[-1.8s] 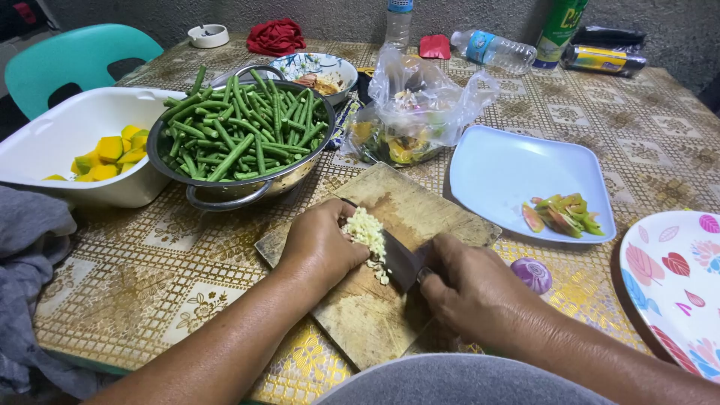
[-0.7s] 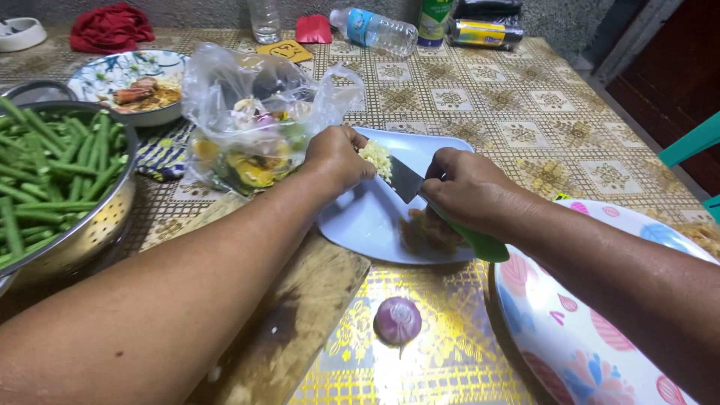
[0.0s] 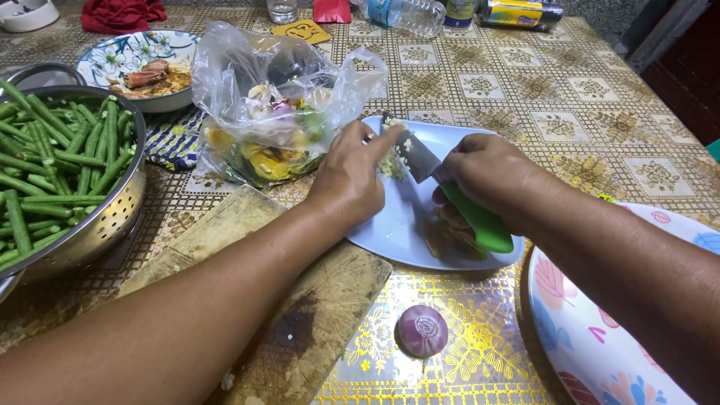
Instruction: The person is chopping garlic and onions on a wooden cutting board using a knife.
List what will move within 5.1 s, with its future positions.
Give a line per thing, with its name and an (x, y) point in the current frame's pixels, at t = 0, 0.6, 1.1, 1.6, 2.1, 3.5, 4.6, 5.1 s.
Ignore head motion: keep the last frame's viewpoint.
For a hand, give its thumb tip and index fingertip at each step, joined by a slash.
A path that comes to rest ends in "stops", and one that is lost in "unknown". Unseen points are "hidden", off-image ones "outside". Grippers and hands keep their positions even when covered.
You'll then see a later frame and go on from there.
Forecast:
green-handled kitchen knife: (444, 180) (457, 192) (483, 199) (453, 235) (455, 227) (453, 229) (382, 340) (321, 399)
pile of minced garlic: (393, 155) (388, 170) stops
left hand: (364, 178)/(400, 128) (368, 180)/(424, 149) (360, 177)/(388, 141) (345, 116)/(378, 143) (323, 106)/(357, 146) (289, 101)/(352, 134) (155, 311)/(178, 259) (151, 381)/(172, 316)
right hand: (443, 165)/(440, 170) (458, 182)/(454, 193) (486, 179)/(481, 202) (473, 244)/(470, 241) (461, 228)/(465, 223) (469, 238)/(470, 230) (393, 353)/(396, 348) outside/(338, 400)

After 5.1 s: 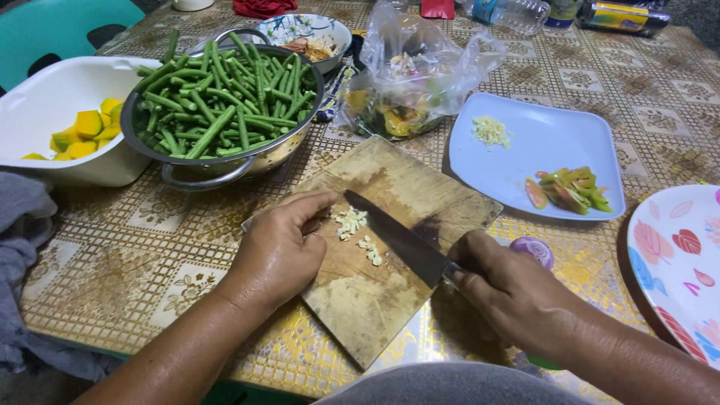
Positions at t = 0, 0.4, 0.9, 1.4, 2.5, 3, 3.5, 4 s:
green-handled kitchen knife: (443, 270) (424, 290) (416, 285) (539, 192) (584, 147) (571, 163) (555, 156) (554, 161)
left hand: (322, 235)/(334, 197) (367, 283)/(337, 199) (346, 235)/(340, 206) (459, 143)/(456, 121) (467, 139)/(500, 103) (456, 73)/(470, 93) (430, 65)/(457, 100) (428, 61)/(455, 96)
right hand: (457, 276)/(455, 275) (435, 298)/(432, 295) (419, 284)/(424, 301) (541, 177)/(540, 194) (594, 134)/(580, 152) (582, 164)/(579, 168) (560, 157)/(568, 161) (557, 162)/(567, 168)

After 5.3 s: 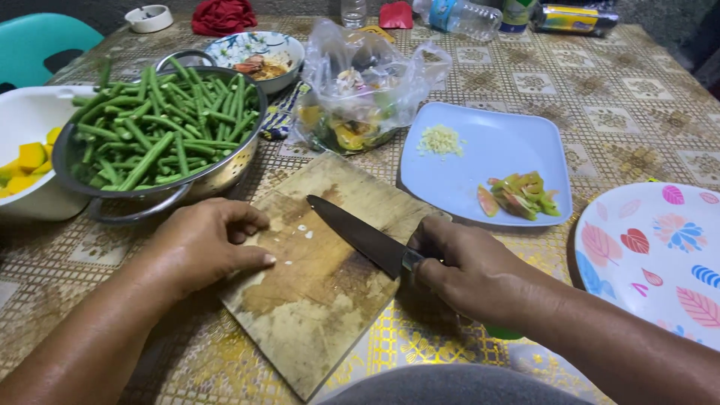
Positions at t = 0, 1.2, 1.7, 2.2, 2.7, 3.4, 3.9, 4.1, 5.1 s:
green-handled kitchen knife: (405, 260) (390, 265) (373, 303) (468, 317) (437, 330) (494, 199) (510, 159) (507, 154) (510, 149)
left hand: (274, 262)/(262, 225) (260, 226)/(257, 224) (273, 237)/(270, 234) (317, 232)/(312, 229) (327, 257)/(324, 253) (390, 133)/(389, 138) (424, 107)/(421, 111) (414, 135)/(451, 114) (412, 143)/(440, 111)
right hand: (417, 266)/(418, 261) (393, 269)/(400, 275) (373, 302)/(381, 311) (488, 330)/(483, 323) (445, 339)/(449, 342) (494, 193)/(498, 205) (514, 155)/(514, 165) (509, 144)/(507, 159) (505, 184)/(518, 154)

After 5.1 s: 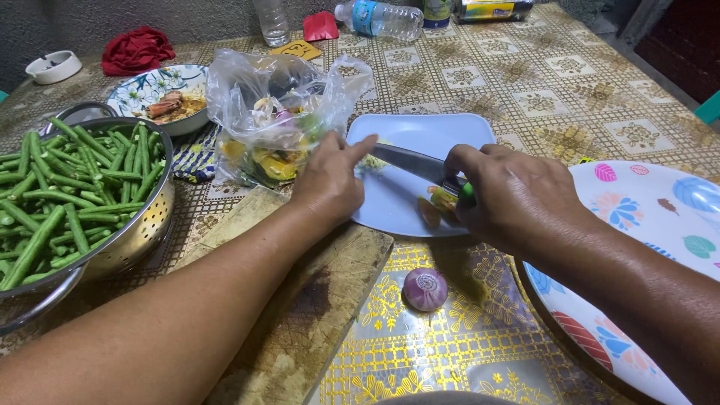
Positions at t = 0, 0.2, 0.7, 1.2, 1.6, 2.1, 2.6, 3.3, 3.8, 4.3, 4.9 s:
green-handled kitchen knife: (447, 177) (453, 178) (451, 191) (442, 197) (449, 197) (451, 186) (457, 182) (356, 304) (298, 355) (320, 352) (333, 350)
peeled red onion: (425, 289) (425, 289) (425, 289) (425, 289) (425, 289) (425, 289) (428, 284) (191, 298) (217, 311) (219, 310) (224, 289)
left hand: (348, 177)/(374, 139) (354, 179)/(380, 143) (340, 127)/(349, 138) (313, 122)/(355, 133) (338, 127)/(347, 135) (332, 161)/(342, 149) (438, 316)/(431, 267) (198, 319)/(182, 285) (213, 345)/(188, 289) (189, 340)/(185, 324) (203, 327)/(185, 298)
right hand: (448, 216)/(457, 179) (462, 219)/(463, 177) (454, 197)/(456, 199) (443, 199)/(448, 205) (457, 190)/(452, 207) (459, 218)/(468, 192) (450, 221)/(474, 199) (363, 328)/(373, 323) (296, 372)/(316, 362) (319, 361)/(337, 370) (333, 354)/(351, 373)

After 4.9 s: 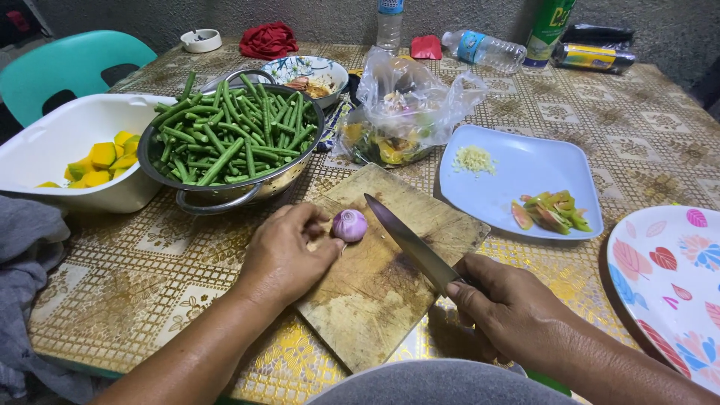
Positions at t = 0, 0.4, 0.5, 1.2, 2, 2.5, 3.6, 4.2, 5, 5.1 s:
green-handled kitchen knife: (450, 283) (443, 272) (441, 270) (438, 254) (453, 142) (461, 139) (437, 250) (427, 248) (407, 239) (408, 242)
peeled red onion: (350, 225) (346, 201) (343, 198) (346, 191) (353, 176) (353, 176) (381, 222) stops
left hand: (336, 247)/(323, 223) (344, 199)/(331, 201) (335, 188)/(326, 195) (331, 187)/(324, 184) (368, 48)/(394, 81) (377, 46)/(393, 78) (397, 235)/(375, 213) (397, 241)/(376, 216) (398, 243)/(370, 221) (397, 238)/(373, 216)
right hand: (452, 286)/(462, 306) (436, 273)/(447, 293) (434, 272)/(443, 289) (430, 256)/(440, 273) (450, 142)/(464, 157) (462, 134)/(464, 153) (451, 274)/(458, 262) (456, 275)/(456, 264) (430, 259)/(434, 260) (436, 265)/(440, 264)

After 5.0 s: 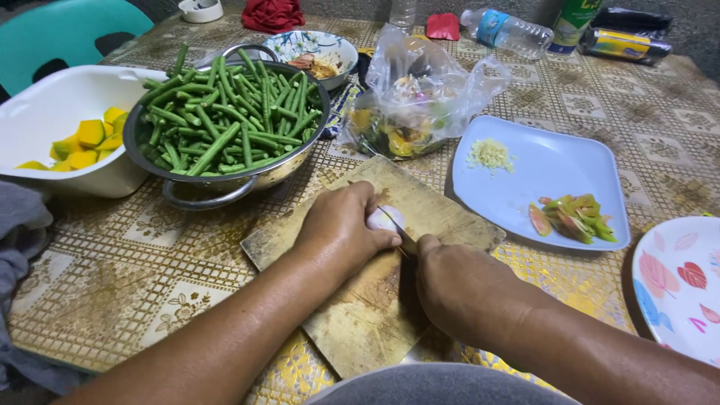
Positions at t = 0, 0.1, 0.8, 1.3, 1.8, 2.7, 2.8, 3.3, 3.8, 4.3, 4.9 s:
green-handled kitchen knife: (407, 241) (408, 244) (414, 258) (425, 279) (425, 279) (425, 279) (425, 279) (425, 279) (425, 279) (427, 276) (479, 267)
peeled red onion: (385, 220) (384, 220) (365, 222) (352, 223) (352, 223) (352, 223) (352, 223) (352, 223) (352, 223) (350, 228) hidden
light blue square plate: (540, 182) (540, 182) (540, 182) (531, 181) (565, 177) (545, 168) (542, 169) (545, 164) (549, 158) (557, 170) (557, 170)
left hand: (398, 246)/(368, 220) (397, 240)/(373, 216) (373, 214)/(379, 201) (495, 221)/(461, 215) (491, 218)/(470, 207) (485, 219)/(483, 212) (482, 219)/(471, 210) (484, 205)/(460, 186) (390, 169)/(398, 150) (360, 245)/(351, 214) (366, 237)/(359, 194)
right hand: (432, 267)/(436, 266) (438, 273)/(443, 270) (430, 273)/(454, 259) (579, 255)/(586, 246) (531, 215)/(534, 216) (535, 217)/(535, 222) (518, 214)/(524, 216) (548, 236)/(550, 230) (478, 200)/(486, 200) (436, 306)/(441, 273) (490, 275)/(501, 280)

